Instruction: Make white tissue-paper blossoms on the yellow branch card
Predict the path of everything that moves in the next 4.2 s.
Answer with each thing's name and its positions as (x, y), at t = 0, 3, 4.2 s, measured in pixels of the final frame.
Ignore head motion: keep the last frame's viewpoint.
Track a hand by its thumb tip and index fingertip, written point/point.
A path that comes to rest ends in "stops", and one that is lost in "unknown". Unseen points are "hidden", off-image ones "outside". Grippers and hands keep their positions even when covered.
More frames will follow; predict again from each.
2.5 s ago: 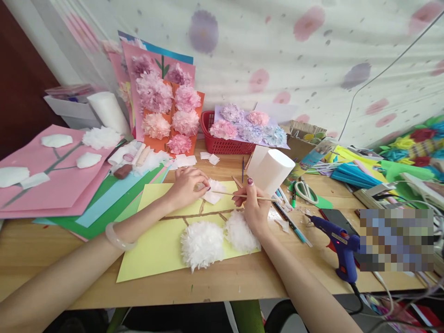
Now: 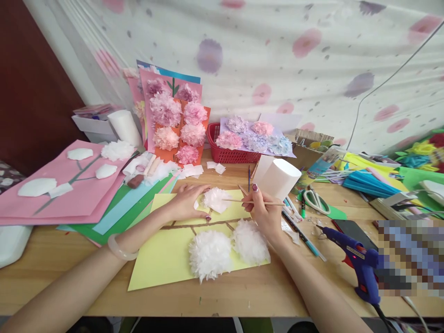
thin wooden stick: (253, 203) (287, 228) (258, 217)
left hand: (211, 219)/(212, 186) (143, 161)/(146, 155) (210, 209)/(206, 210)
right hand: (253, 187)/(244, 202) (287, 221)/(276, 207) (264, 197)/(249, 221)

